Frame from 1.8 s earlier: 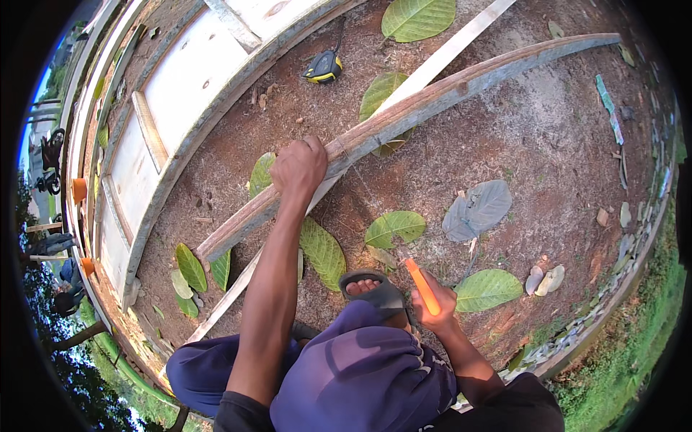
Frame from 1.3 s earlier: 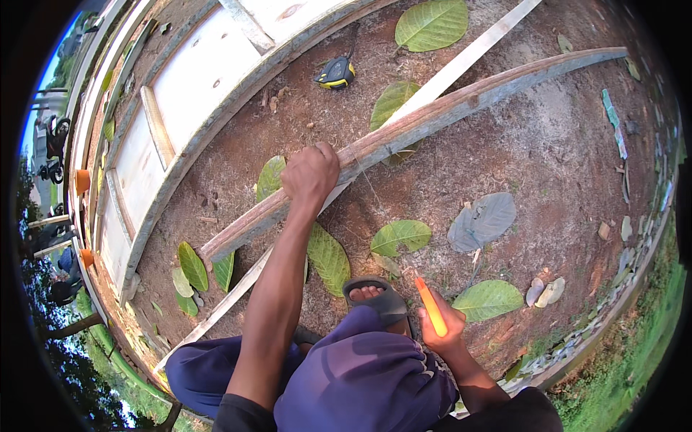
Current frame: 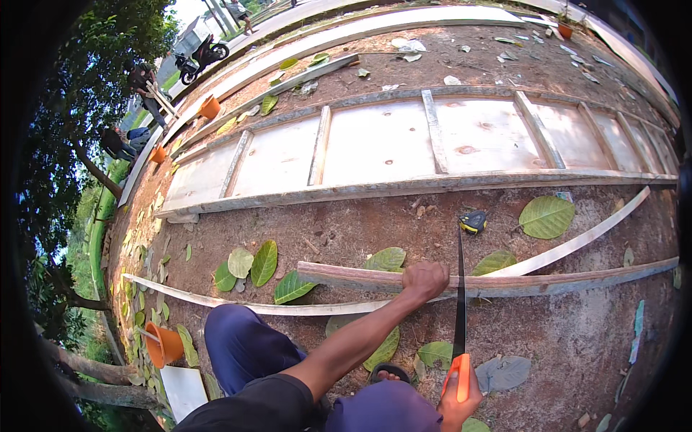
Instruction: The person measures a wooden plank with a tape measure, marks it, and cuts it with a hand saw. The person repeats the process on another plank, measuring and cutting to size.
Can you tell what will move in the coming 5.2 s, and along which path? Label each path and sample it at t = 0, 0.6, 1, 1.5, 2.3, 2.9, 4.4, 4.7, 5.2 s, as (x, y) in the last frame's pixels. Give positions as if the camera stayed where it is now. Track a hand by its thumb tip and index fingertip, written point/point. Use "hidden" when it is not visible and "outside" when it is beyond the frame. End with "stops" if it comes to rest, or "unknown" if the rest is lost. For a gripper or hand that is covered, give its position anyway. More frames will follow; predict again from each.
hand saw with orange handle: (461, 319) (462, 274) (474, 271) (457, 282) (466, 274) (458, 310) (446, 346) (456, 301) (447, 335)
left hand: (443, 266)/(435, 276) (441, 268)/(434, 273) (449, 263)/(435, 275) (437, 262)/(422, 271) (441, 261)/(425, 272) (439, 260)/(424, 273) (433, 263)/(417, 276) (438, 264)/(421, 273) (432, 259)/(417, 270)
right hand: (457, 375)/(461, 361) (455, 323)/(462, 310) (465, 309)/(475, 296) (447, 327)/(457, 314) (454, 317)/(466, 306) (445, 355)/(460, 339) (432, 390)/(448, 376) (443, 349)/(458, 335) (435, 384)/(449, 369)

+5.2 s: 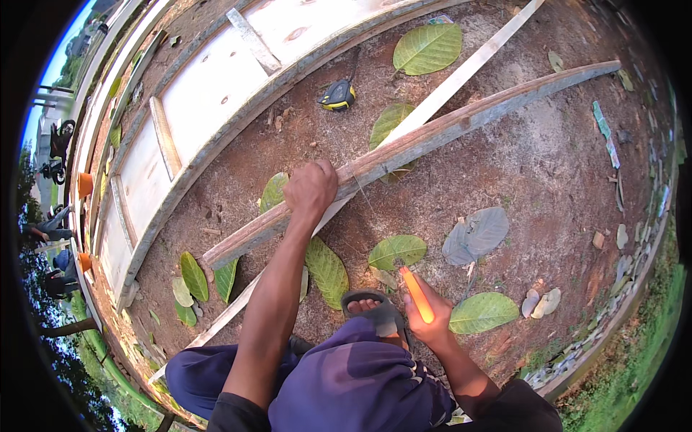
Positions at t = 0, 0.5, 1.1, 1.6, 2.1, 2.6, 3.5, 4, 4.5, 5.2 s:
hand saw with orange handle: (385, 233) (402, 257) (360, 185) (366, 170) (300, 195) (348, 163) (364, 186) (355, 170) (368, 192) (364, 177)
long weathered wooden plank: (430, 135) (432, 136) (411, 152) (422, 145) (400, 149) (430, 138) (434, 138) stops
left hand: (321, 159)/(316, 179) (329, 161)/(323, 181) (336, 172)/(339, 178) (344, 165)/(345, 169) (284, 179)/(285, 191) (330, 156)/(327, 171) (325, 158)/(318, 175) (327, 154)/(319, 170) (330, 162)/(322, 181) (336, 161)/(330, 176)
right hand: (407, 294)/(412, 270) (422, 316)/(428, 289) (391, 230)/(390, 213) (393, 208)/(394, 191) (319, 238)/(324, 211) (367, 211)/(375, 190) (378, 241)/(384, 216) (370, 226)/(377, 204) (385, 255)/(391, 232) (378, 226)/(387, 204)

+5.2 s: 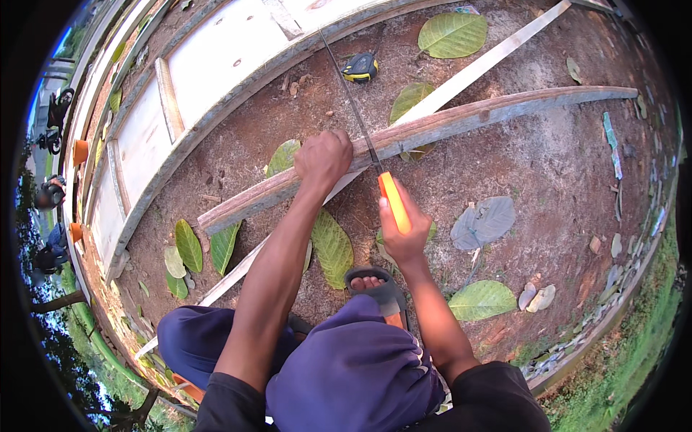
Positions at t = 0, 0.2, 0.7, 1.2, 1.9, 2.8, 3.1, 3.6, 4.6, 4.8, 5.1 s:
hand saw with orange handle: (372, 151) (385, 201) (396, 233) (393, 222) (392, 225) (400, 241) (377, 176) (399, 239) (390, 213) (379, 193) (370, 153)
left hand: (341, 135)/(333, 150) (330, 134)/(326, 154) (329, 137)/(322, 159) (330, 136)/(323, 156) (326, 136)/(319, 157) (331, 144)/(323, 162) (331, 136)/(324, 158) (324, 136)/(319, 159) (334, 142)/(324, 159) (331, 139)/(324, 158) (336, 136)/(329, 150)
right hand: (384, 203)/(394, 180) (404, 262)/(411, 237) (413, 285)/(420, 258) (404, 267)/(413, 242) (407, 281)/(417, 255) (415, 299)/(422, 271) (390, 239)/(397, 215) (420, 305)/(425, 280) (401, 262)/(408, 237) (391, 242)/(397, 215) (376, 205)/(387, 182)

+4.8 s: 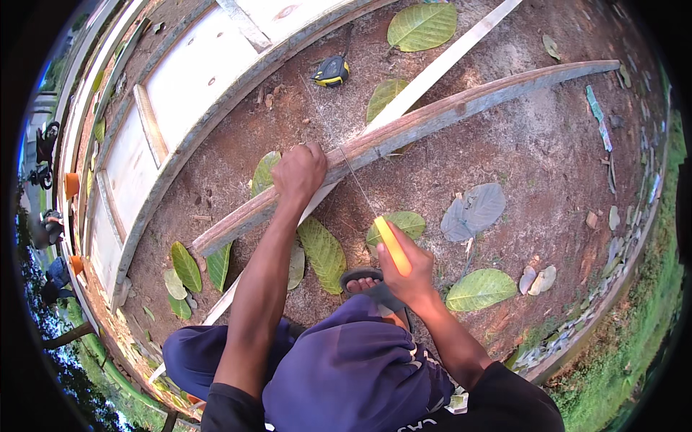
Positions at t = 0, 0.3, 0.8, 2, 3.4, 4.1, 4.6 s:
hand saw with orange handle: (365, 197) (352, 157) (349, 163) (353, 166) (401, 196) (300, 192) (252, 202)
long weathered wooden plank: (422, 121) (434, 123) (419, 122) (413, 121) (290, 204) stops
short wooden plank piece: hidden hidden hidden hidden (268, 208) (167, 308) (175, 324)
left hand: (314, 146)/(309, 165) (319, 142)/(313, 156) (314, 144)/(307, 161) (320, 142)/(315, 160) (303, 143)/(302, 155) (238, 240)/(238, 248) (240, 274)/(239, 280)
right hand: (382, 244)/(386, 217) (363, 208)/(372, 184) (367, 226)/(373, 203) (371, 219)/(377, 196) (429, 274)/(433, 244) (346, 244)/(332, 212) (270, 275)/(258, 247)

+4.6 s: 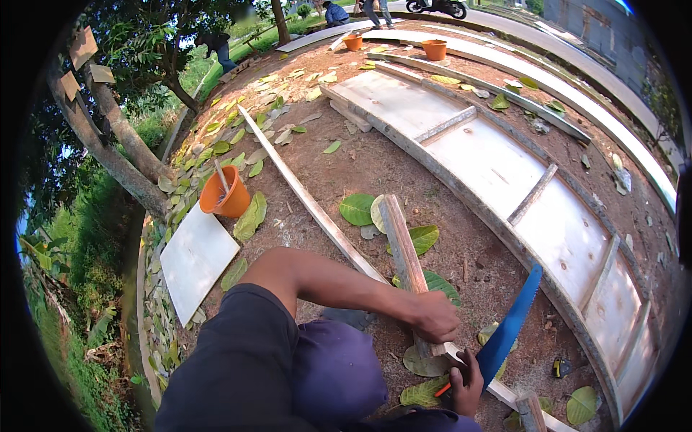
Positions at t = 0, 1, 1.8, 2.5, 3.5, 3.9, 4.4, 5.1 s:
hand saw with orange handle: (500, 343) (487, 350) stops
short wooden plank piece: (407, 265) (389, 208) (381, 162) (425, 131) (432, 134) stops
left hand: (444, 336)/(433, 329) (378, 247)/(378, 249) (374, 194)/(372, 191) (433, 149)/(417, 137) (422, 338)/(440, 320) (434, 333)/(449, 320) (452, 309)/(464, 300) (482, 365)/(489, 359)
right hand: (451, 370)/(466, 351) (371, 268)/(376, 265) (414, 300)/(428, 291) (487, 400)/(498, 391) (445, 431)/(457, 429) outside outside (548, 393)/(567, 390)

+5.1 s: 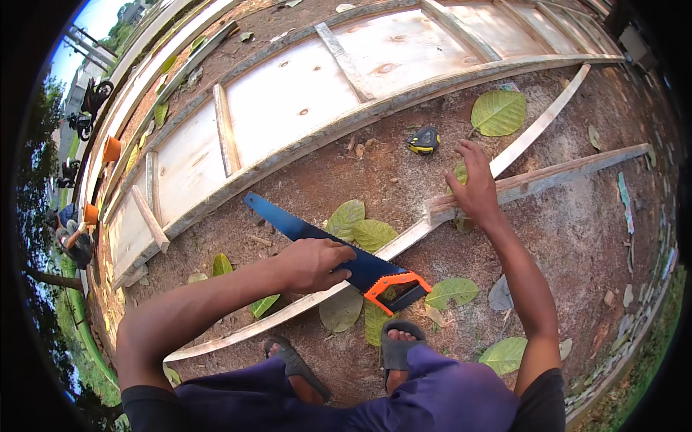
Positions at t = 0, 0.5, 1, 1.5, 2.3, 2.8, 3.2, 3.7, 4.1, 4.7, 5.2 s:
yellow and black tape measure: (424, 140) (416, 140) (281, 239) (321, 299) (407, 236) (526, 254) (537, 212) (508, 195) (466, 186) (466, 188) (467, 192)
long weathered wooden plank: (541, 179) (541, 179) (541, 179) (541, 179) (541, 179) (541, 179) (550, 184) (521, 185) (467, 195) stops
left hand: (347, 277)/(349, 260) (288, 324)/(285, 305) (265, 241)/(268, 230) (293, 289)/(282, 288) (246, 216)/(245, 208) (407, 208)/(406, 201) (435, 202)/(426, 203) (390, 210)/(383, 212) (314, 215)/(309, 205) (388, 203)/(384, 191) (392, 207)/(386, 196)
right hand: (451, 174)/(461, 147) (421, 154)/(410, 128) (293, 259)/(266, 218) (331, 307)/(316, 281) (402, 241)/(404, 216) (520, 255)/(520, 245) (534, 216)/(534, 208) (507, 196)/(506, 190) (469, 184)/(470, 180) (467, 186)/(471, 183) (470, 190)/(472, 188)

